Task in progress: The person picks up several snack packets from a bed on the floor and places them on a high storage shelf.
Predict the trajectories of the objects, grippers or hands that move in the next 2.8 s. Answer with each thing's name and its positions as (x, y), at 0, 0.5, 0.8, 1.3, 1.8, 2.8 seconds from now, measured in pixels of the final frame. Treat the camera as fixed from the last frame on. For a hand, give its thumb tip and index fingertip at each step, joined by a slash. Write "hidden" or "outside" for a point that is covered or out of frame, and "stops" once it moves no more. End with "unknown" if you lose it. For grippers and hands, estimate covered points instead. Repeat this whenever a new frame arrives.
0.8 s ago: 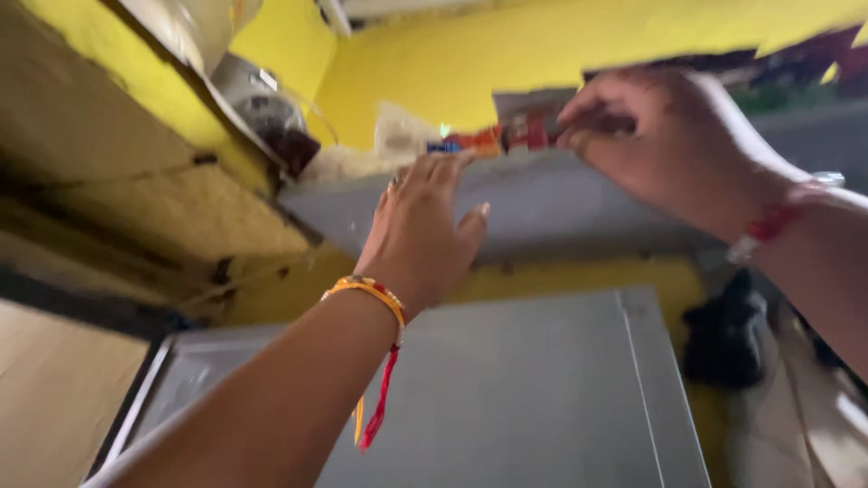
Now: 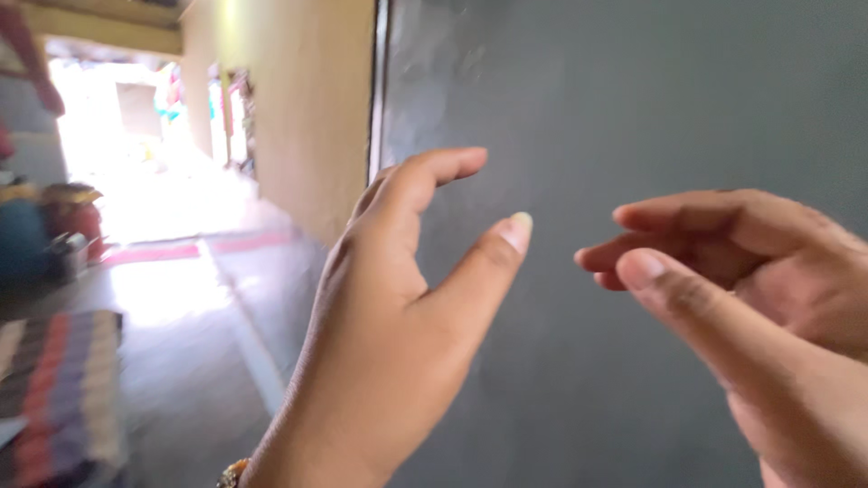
left hand: (513, 225)/(474, 159) (154, 318)/(171, 265) outside unknown
right hand: (642, 261)/(633, 220) (296, 309)/(310, 281) outside unknown

